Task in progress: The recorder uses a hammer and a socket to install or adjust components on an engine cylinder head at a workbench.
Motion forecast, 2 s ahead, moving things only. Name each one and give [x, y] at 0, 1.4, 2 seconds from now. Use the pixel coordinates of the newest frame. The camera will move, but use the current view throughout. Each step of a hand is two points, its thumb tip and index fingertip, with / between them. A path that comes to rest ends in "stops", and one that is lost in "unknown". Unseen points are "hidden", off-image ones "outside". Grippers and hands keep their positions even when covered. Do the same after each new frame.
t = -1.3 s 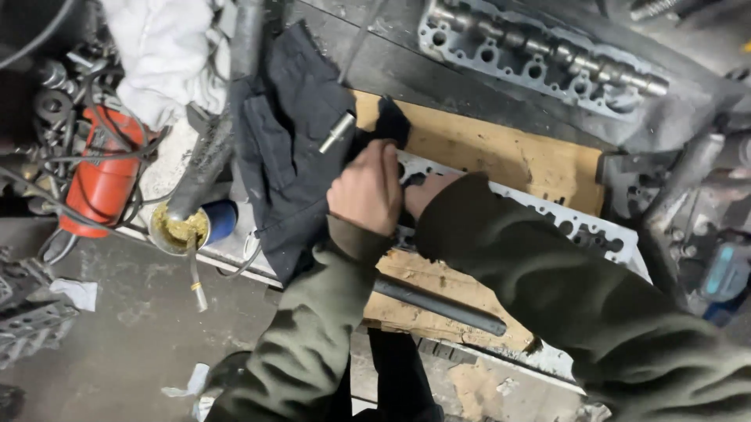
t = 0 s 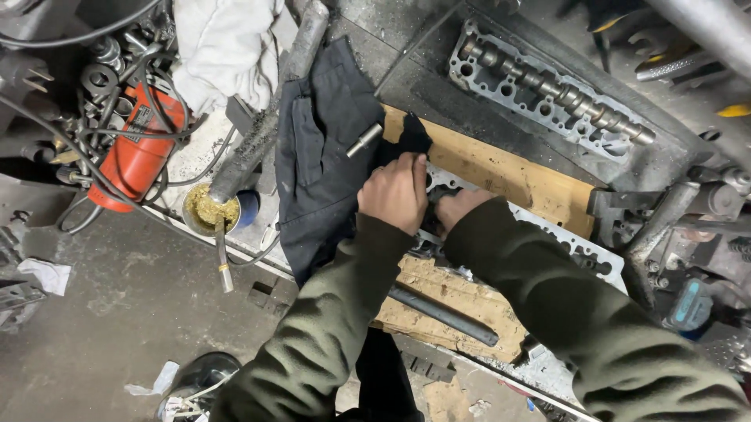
aluminium engine cylinder head: [516, 234] [473, 260] [461, 276]
left hand: [422, 158]/[415, 164] [417, 181]/[407, 182] [408, 235]/[407, 214]
right hand: [447, 235]/[452, 226] [548, 247]/[562, 245] [415, 179]/[420, 192]

